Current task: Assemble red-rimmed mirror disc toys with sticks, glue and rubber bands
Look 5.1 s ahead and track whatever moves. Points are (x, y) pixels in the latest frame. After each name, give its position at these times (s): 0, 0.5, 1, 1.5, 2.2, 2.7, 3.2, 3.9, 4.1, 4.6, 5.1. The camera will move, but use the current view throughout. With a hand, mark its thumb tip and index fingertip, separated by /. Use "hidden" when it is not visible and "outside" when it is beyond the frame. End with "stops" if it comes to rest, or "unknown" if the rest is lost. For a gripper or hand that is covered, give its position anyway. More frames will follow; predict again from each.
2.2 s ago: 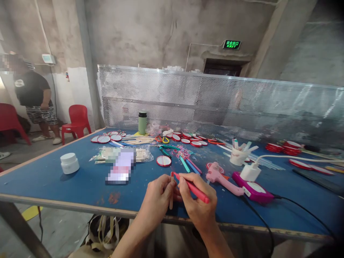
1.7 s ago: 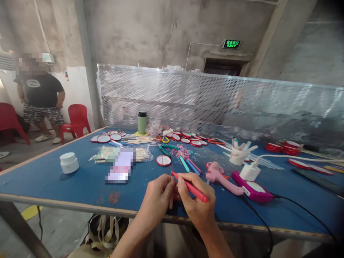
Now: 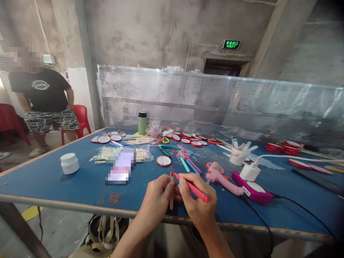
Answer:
red marker pen: (190, 187) (191, 188) (190, 189) (190, 189) (190, 188) (190, 188) (192, 189) (192, 189) (191, 188) (190, 186) (202, 186)
right hand: (181, 179)/(178, 181) (182, 180)/(178, 183) (181, 181)/(177, 184) (180, 181)/(176, 185) (180, 181)/(175, 183) (181, 181)/(176, 185) (182, 181)/(178, 184) (181, 181)/(176, 184) (181, 181)/(176, 183) (182, 180)/(177, 181) (191, 178)/(187, 173)

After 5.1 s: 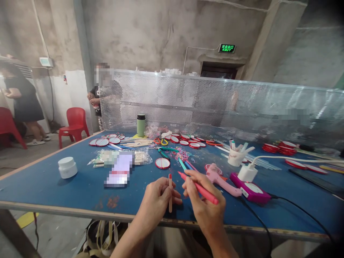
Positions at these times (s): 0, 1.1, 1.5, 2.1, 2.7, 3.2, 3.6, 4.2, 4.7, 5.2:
red marker pen: (198, 188) (175, 167) (177, 169) stops
mint green marker pen: (183, 166) (183, 166) (183, 166) (185, 171) (208, 184) (197, 190) (191, 193) stops
left hand: (175, 184)/(176, 188) (174, 181)/(173, 187) (177, 182)/(174, 189) (176, 181)/(174, 189) (174, 180)/(174, 185) (177, 182)/(177, 190) (175, 183)/(174, 196) stops
right hand: (189, 180)/(185, 175) (175, 165)/(174, 165) (182, 156)/(182, 156) (182, 162)/(177, 160) (198, 177)/(194, 177) (185, 182)/(181, 181) (181, 186)/(175, 183) stops

